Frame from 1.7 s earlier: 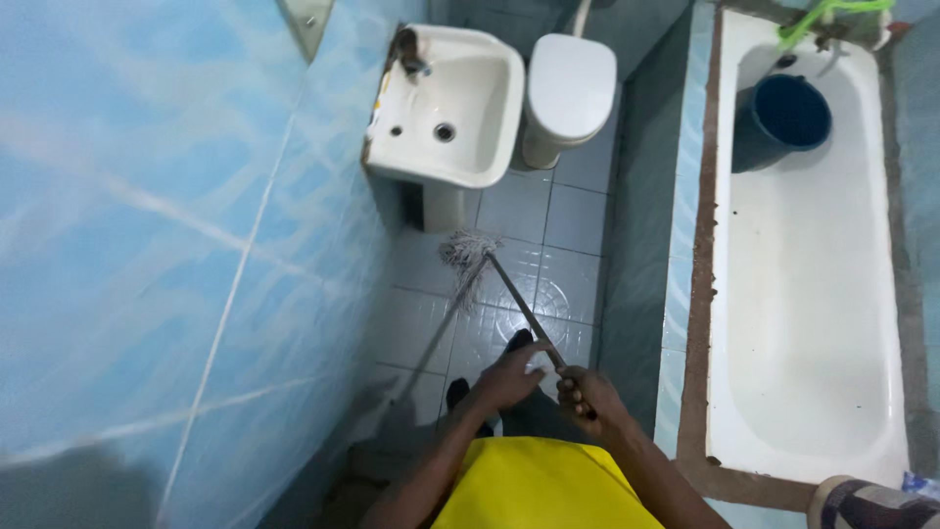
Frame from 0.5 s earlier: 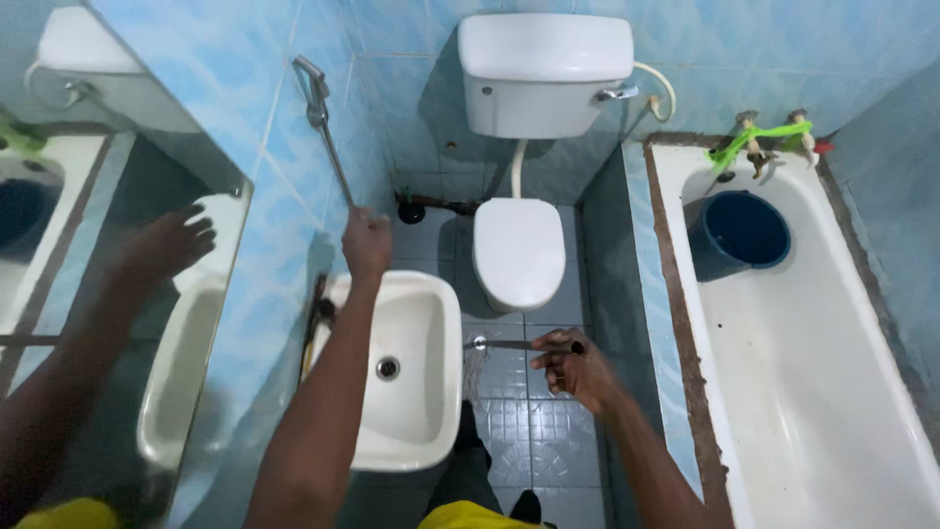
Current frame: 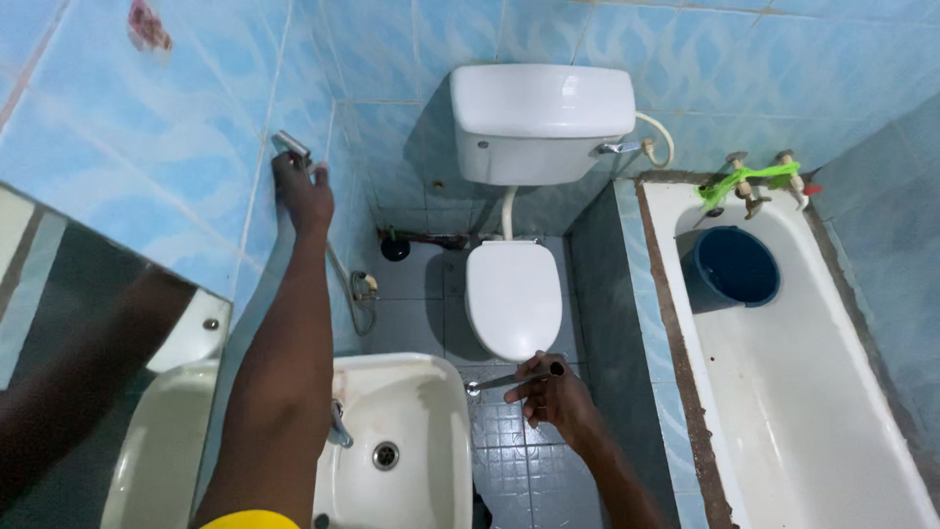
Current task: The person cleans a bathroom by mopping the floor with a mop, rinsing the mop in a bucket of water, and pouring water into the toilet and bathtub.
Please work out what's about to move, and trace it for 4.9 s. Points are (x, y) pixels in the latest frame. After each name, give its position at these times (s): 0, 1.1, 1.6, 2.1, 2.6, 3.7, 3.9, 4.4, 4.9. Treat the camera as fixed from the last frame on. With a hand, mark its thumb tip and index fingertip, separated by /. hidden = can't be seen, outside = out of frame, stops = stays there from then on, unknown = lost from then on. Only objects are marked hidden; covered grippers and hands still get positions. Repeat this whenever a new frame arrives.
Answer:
string mop with dark handle: (507, 382) (554, 514) outside outside outside outside outside outside outside
chrome bidet sprayer with hose: (297, 153) outside outside outside outside outside outside outside outside
left hand: (322, 166)/(294, 152) outside outside outside outside outside outside outside outside
right hand: (549, 350)/(526, 375) outside outside outside outside outside outside outside outside

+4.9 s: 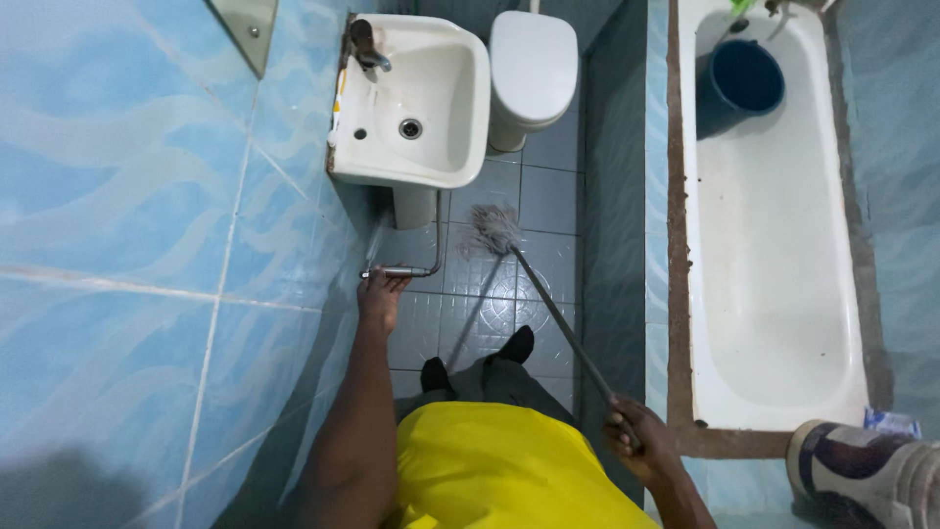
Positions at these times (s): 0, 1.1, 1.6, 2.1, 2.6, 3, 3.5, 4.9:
string mop with dark handle: (548, 301) (575, 334) (577, 338) (601, 280) (623, 186) (625, 117) (596, 64) (620, 100)
chrome bidet sprayer with hose: (394, 272) (403, 282) (400, 279) (452, 262) (539, 69) outside outside outside
left hand: (380, 268)/(386, 268) (386, 274)/(393, 275) (384, 272)/(390, 271) (437, 254)/(438, 260) (504, 100)/(498, 105) outside outside (627, 137)/(629, 107)
right hand: (617, 397)/(622, 407) (638, 416)/(644, 422) (632, 421)/(630, 419) (651, 360)/(647, 358) (660, 253)/(652, 252) (677, 150)/(660, 153) (640, 56)/(618, 83) (655, 75)/(628, 107)

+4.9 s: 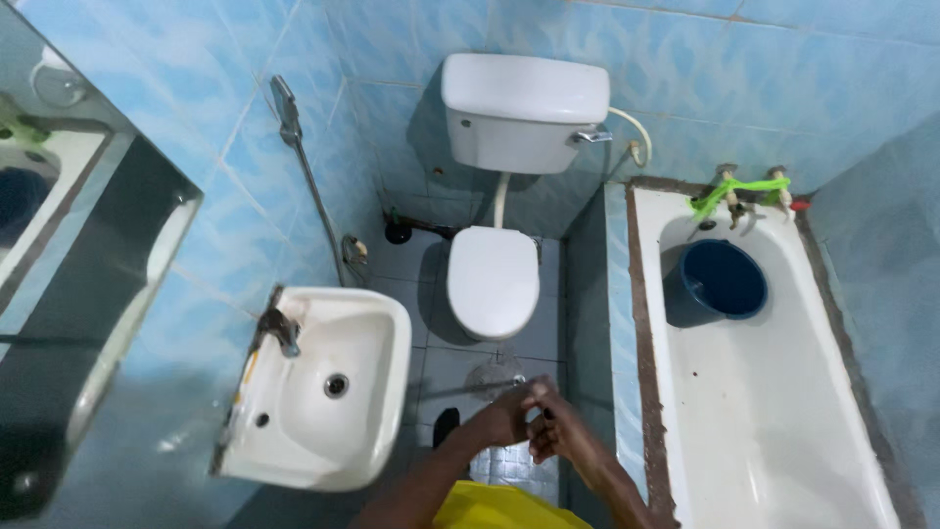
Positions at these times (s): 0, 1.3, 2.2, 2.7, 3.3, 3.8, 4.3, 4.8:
string mop with dark handle: (526, 394) outside outside outside outside outside outside outside
left hand: (545, 421)/(548, 383) outside outside outside outside outside outside outside
right hand: (543, 395)/(526, 416) outside outside outside outside outside outside outside

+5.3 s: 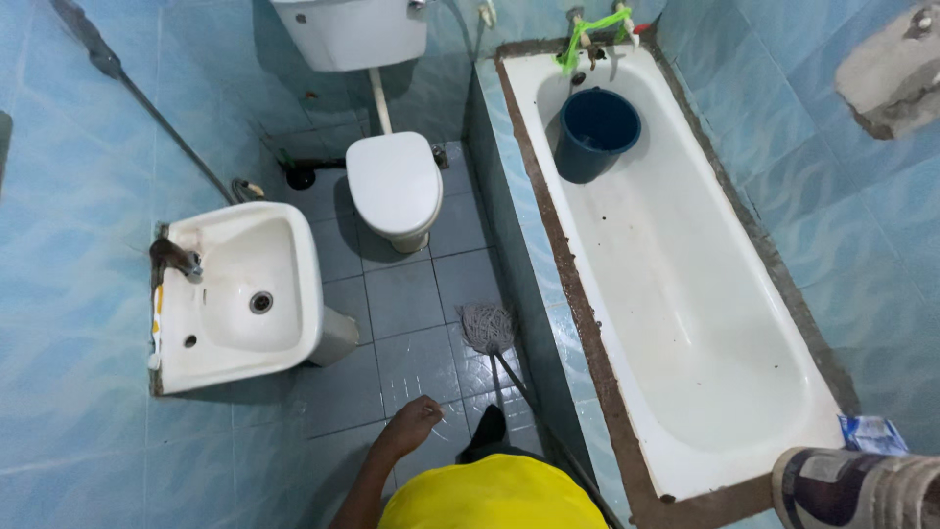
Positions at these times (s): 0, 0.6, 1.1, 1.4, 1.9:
string mop with dark handle: (524, 394) (485, 295) (496, 370) (503, 438) (471, 342)
left hand: (443, 413)/(439, 415) (456, 382)/(452, 382) (426, 402)/(423, 401) (390, 407)/(387, 406) (402, 415)/(400, 411)
right hand: (609, 487)/(616, 507) (516, 354)/(523, 357) outside/(559, 526) outside (485, 425)/(493, 415)

